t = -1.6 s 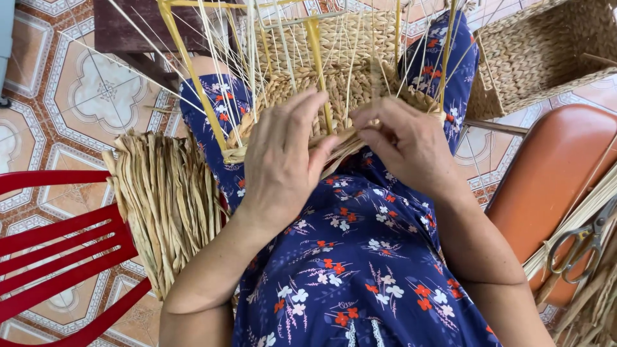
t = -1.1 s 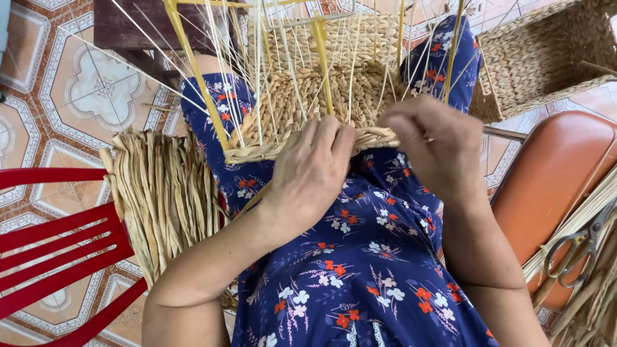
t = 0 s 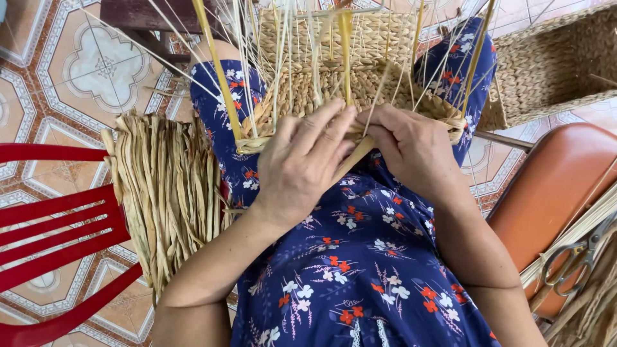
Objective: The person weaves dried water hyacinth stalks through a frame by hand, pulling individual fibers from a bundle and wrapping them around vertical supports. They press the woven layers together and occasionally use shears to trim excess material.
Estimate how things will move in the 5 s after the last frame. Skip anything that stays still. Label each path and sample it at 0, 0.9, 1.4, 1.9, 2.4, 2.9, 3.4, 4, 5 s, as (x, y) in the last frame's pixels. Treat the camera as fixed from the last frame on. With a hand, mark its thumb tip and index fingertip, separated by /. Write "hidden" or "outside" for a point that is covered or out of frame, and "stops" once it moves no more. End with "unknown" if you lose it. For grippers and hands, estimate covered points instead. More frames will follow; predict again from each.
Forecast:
dried water hyacinth stalk: hidden hidden hidden (155, 150) (183, 169) (212, 186) (263, 149) (287, 153) (278, 184)
left hand: (357, 148)/(356, 116) (180, 176)/(178, 175) (175, 174)/(178, 170) (156, 155)/(156, 159) (192, 172)/(186, 168) (206, 193)/(209, 186) (243, 165)/(252, 152) (287, 163)/(272, 147) (367, 152)/(365, 138)
right hand: (373, 129)/(366, 118) (430, 118)/(427, 119) (421, 121)/(421, 124) (414, 123)/(414, 127) (408, 125)/(409, 126) (257, 185)/(244, 143) (291, 153)/(287, 141) (307, 153)/(293, 142) (390, 126)/(396, 123)

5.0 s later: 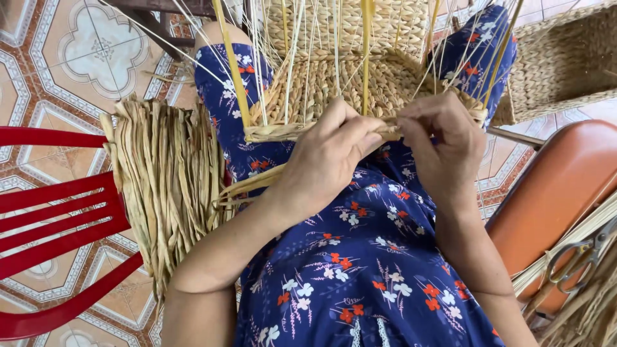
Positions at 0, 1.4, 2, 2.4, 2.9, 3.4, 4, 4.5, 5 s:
dried water hyacinth stalk: (284, 173) (335, 130) (289, 19) (377, 25) (314, 125) (306, 134) (267, 132) (311, 133) (269, 112)
left hand: (380, 143)/(380, 128) (326, 138)/(329, 127) (353, 107)/(360, 82) (360, 82)/(363, 41) (292, 115)/(299, 115) (271, 132)/(274, 126) (348, 189)/(337, 137) (304, 143)/(307, 127) (351, 158)/(344, 135)
right hand: (403, 116)/(410, 114) (368, 139)/(369, 112) (390, 100)/(406, 80) (375, 98)/(378, 98) (385, 101)/(385, 81) (379, 107)/(384, 85) (385, 103)/(388, 78) (349, 139)/(346, 109) (354, 115)/(356, 101)

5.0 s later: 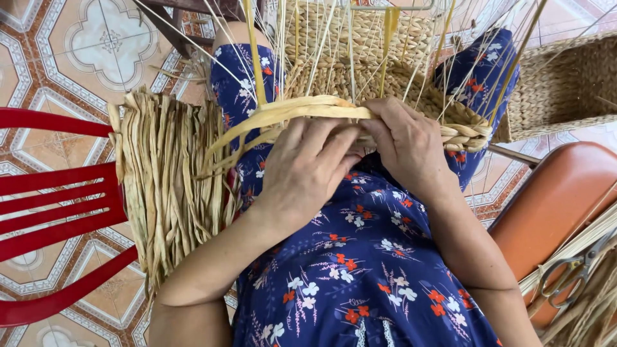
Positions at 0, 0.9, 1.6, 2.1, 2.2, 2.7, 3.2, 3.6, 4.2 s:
dried water hyacinth stalk: (284, 110) (315, 166) (348, 144) (327, 137) (323, 135) (217, 140) (196, 146) (232, 149) (225, 146)
left hand: (363, 160)/(358, 137) (307, 91)/(347, 74) (351, 157)/(334, 126) (321, 141)/(324, 134) (319, 146)/(319, 131) (342, 131)/(348, 128) (336, 161)/(343, 142) (307, 136)/(303, 130) (305, 149)/(314, 120)
right hand: (365, 119)/(369, 106) (369, 115)/(363, 107) (368, 109)/(377, 103) (342, 138)/(345, 124) (346, 130)/(348, 119) (363, 125)/(361, 113) (350, 118)/(342, 108) (344, 122)/(342, 117) (345, 142)/(341, 115)

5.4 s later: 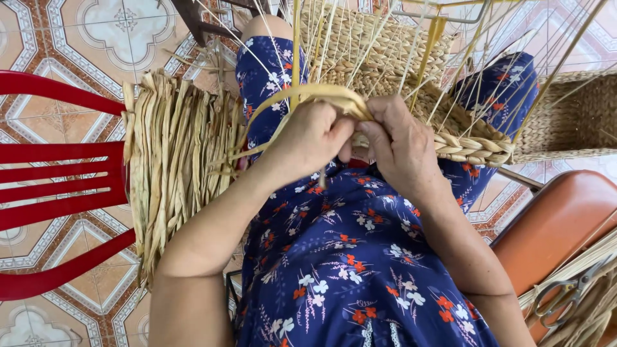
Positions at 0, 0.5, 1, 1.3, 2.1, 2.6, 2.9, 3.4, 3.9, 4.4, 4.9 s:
dried water hyacinth stalk: (284, 94) (229, 109) (267, 128) (241, 141) (291, 115) (284, 175) (286, 178) (289, 183) (278, 156) (265, 124) (273, 81)
left hand: (350, 116)/(358, 111) (300, 116)/(310, 51) (260, 124)/(253, 120) (337, 174)/(314, 129) (339, 191)/(319, 157) (336, 109)/(340, 103) (332, 120)/(344, 120) (301, 127)/(295, 114) (307, 149)/(301, 124) (261, 144)/(259, 123) (312, 96)/(313, 91)
right hand: (366, 122)/(371, 112) (360, 113)/(356, 103) (352, 112)/(361, 108) (356, 109)/(364, 87) (343, 111)/(348, 104) (356, 110)/(359, 106) (348, 111)/(341, 104) (335, 111)/(340, 102) (349, 103)/(352, 89) (313, 128)/(313, 113) (330, 110)/(334, 96)

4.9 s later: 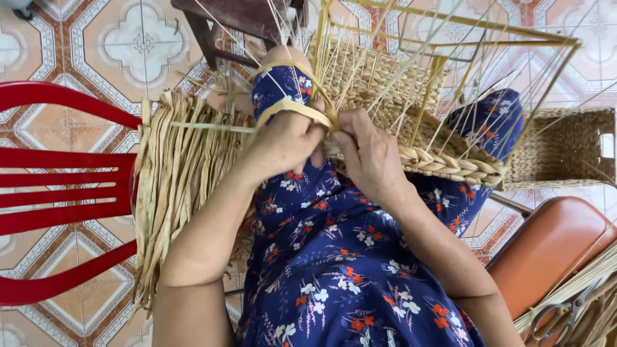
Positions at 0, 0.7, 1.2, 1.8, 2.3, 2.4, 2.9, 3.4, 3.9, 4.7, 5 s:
partly woven basket on yellow wire frame: (419, 111) (416, 116) (407, 113) (408, 116) (412, 114) (412, 113) (411, 115) (410, 115) (407, 115) (433, 106) (468, 82)
dried water hyacinth stalk: (289, 106) (297, 128) (290, 149) (250, 134) (237, 143) (235, 144) (223, 153) (223, 172) (218, 171) (306, 108) (341, 82)
left hand: (324, 121)/(324, 116) (263, 146)/(256, 68) (292, 155)/(281, 158) (322, 171)/(322, 160) (297, 141)/(291, 131) (302, 146)/(289, 132) (306, 123)/(316, 113) (284, 122)/(290, 117) (298, 167)/(285, 162) (304, 122)/(303, 120) (276, 80)/(280, 70)
right hand: (339, 134)/(343, 122) (327, 129)/(325, 126) (325, 133)/(328, 126) (327, 130)/(333, 126) (309, 148)/(311, 127) (311, 138)/(313, 128) (324, 121)/(333, 111) (327, 126)/(324, 112) (324, 130)/(320, 113) (317, 119)/(330, 98) (482, 62)/(485, 79)

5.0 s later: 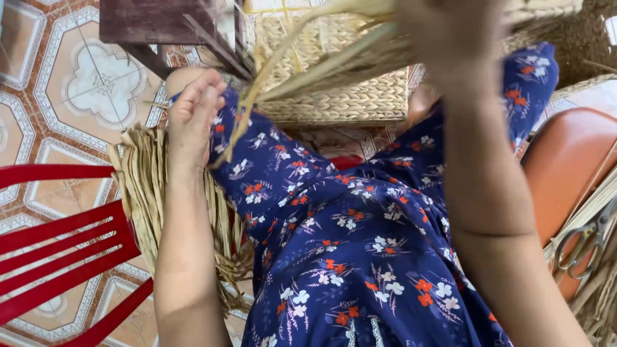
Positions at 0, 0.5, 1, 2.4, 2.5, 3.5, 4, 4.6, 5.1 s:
partly woven basket on yellow wire frame: (395, 24) (367, 60) (351, 83) (336, 76) (334, 73) (341, 88) (343, 92) (346, 86) (343, 98)
dried water hyacinth stalk: (265, 72) (401, 148) (424, 175) hidden hidden hidden hidden hidden hidden
left hand: (211, 90)/(216, 77) (208, 76)/(214, 62) (243, 117)/(227, 106) (472, 103)/(453, 102) (477, 105)/(454, 105) (450, 132)/(447, 127) (412, 155)/(430, 140) (357, 193)/(360, 157) (449, 157)/(459, 146)
right hand: outside/(412, 14) (540, 65)/(546, 59) (480, 121)/(476, 109) (461, 106)/(453, 100) (459, 104)/(452, 98) (458, 124)/(451, 116) (458, 112)/(456, 111) (462, 106)/(461, 105) (476, 121)/(473, 115)

